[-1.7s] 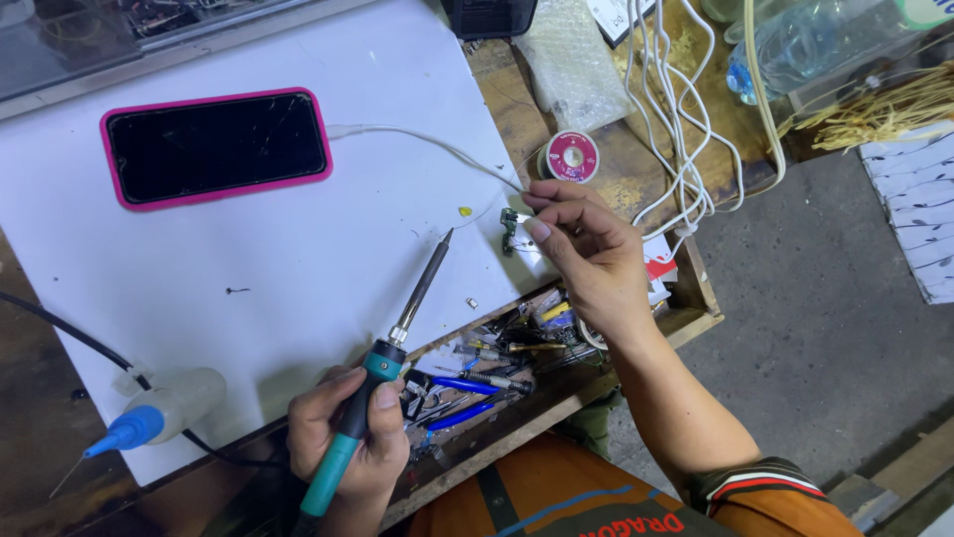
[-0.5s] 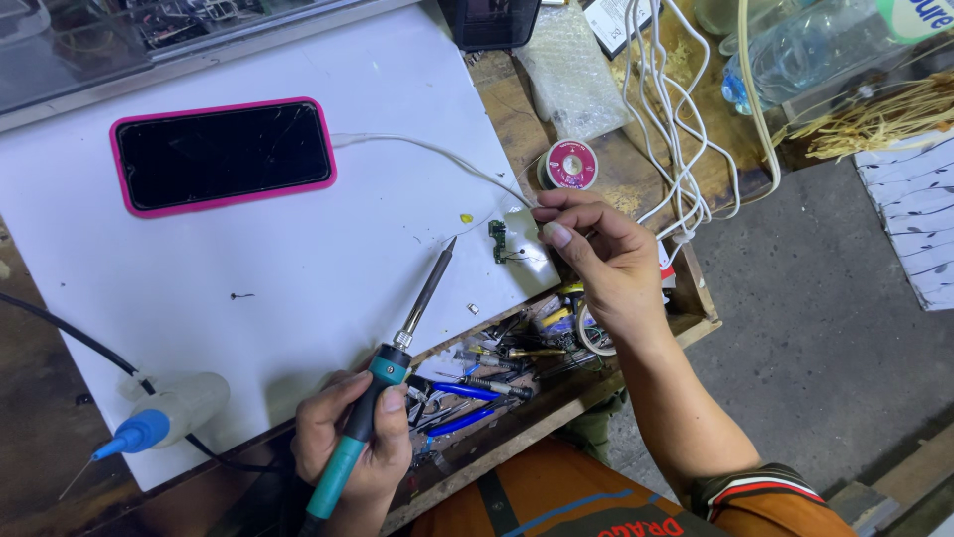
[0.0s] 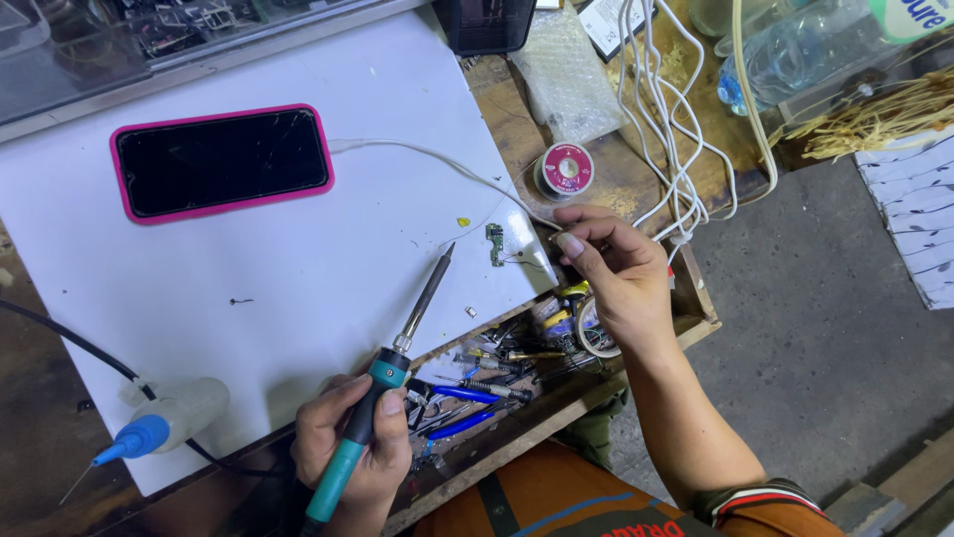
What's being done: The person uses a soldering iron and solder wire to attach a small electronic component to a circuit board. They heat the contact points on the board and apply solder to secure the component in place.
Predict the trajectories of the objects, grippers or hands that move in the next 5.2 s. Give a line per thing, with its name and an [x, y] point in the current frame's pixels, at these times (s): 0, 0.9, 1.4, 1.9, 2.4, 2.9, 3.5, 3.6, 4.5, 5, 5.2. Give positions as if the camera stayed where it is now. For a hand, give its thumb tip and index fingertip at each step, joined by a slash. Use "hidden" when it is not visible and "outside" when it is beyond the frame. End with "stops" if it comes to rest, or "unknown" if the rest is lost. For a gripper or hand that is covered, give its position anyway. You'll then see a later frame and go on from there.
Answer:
teal-handled soldering iron: [388, 371] [393, 372] [390, 369] [386, 375] [385, 376] [371, 363] [361, 314] [371, 315] [355, 339] stops
small green circuit board: [495, 245] [495, 245] [495, 245] [495, 245] [495, 245] [491, 274] [437, 347] [426, 354] [392, 339] [405, 339] [402, 337]
short piece of solder wire: [529, 264] [536, 267] [533, 264] [526, 265] [530, 263] [504, 275] [461, 374] [454, 392] [446, 309] [442, 303] [441, 302]
left hand: [394, 393]/[358, 383] [397, 390]/[362, 381] [397, 390]/[362, 382] [390, 396]/[359, 386] [388, 398]/[355, 388] [409, 387]/[389, 370] [463, 349]/[386, 320] [461, 346]/[393, 324] [400, 352]/[386, 349] [400, 354]/[390, 348] [391, 355]/[383, 347]
right hand: [570, 245]/[566, 237] [575, 255]/[574, 248] [560, 259]/[564, 253] [537, 266]/[544, 259] [550, 262]/[558, 255] [517, 284]/[517, 273] [487, 412]/[483, 397] [499, 420]/[490, 405] [506, 315]/[507, 313] [491, 312]/[491, 307] [487, 310]/[486, 303]

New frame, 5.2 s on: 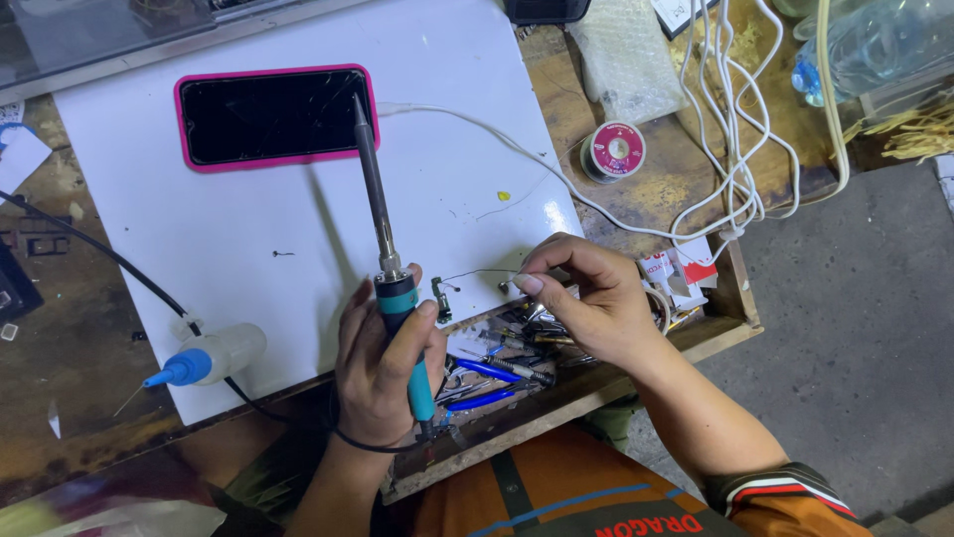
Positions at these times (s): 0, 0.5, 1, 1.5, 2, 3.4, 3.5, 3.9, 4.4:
teal-handled soldering iron: [396, 295] [404, 308] [398, 296] [380, 270] [395, 248] [440, 234] [437, 243] [413, 239] [410, 232]
small green circuit board: [441, 300] [442, 295] [447, 282] [445, 283] [452, 279] hidden hidden [449, 270] [453, 274]
short piece of solder wire: [483, 270] [482, 269] [490, 277] [495, 275] [500, 262] [493, 279] [493, 281] [492, 282] [501, 296]
left hand: [428, 316]/[424, 305] [462, 324]/[436, 316] [454, 316]/[429, 300] [437, 295]/[408, 272] [437, 284]/[423, 247] [462, 301]/[467, 246] [469, 298]/[465, 245] [465, 286]/[443, 238] [471, 279]/[438, 228]

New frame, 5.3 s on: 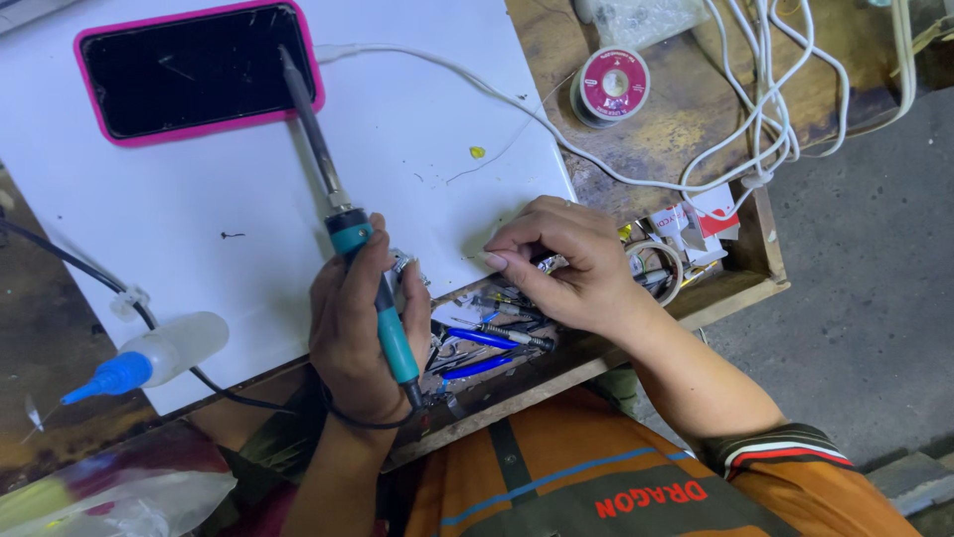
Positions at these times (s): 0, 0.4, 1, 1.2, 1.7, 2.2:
small green circuit board: [407, 268] [405, 270] [409, 270] [410, 265] [419, 263] [422, 256]
short piece of solder wire: [474, 263] [451, 264] [436, 251] [431, 247] [430, 244] hidden
right hand: [496, 255]/[503, 246] [473, 261]/[476, 249] [445, 254]/[446, 239] stops

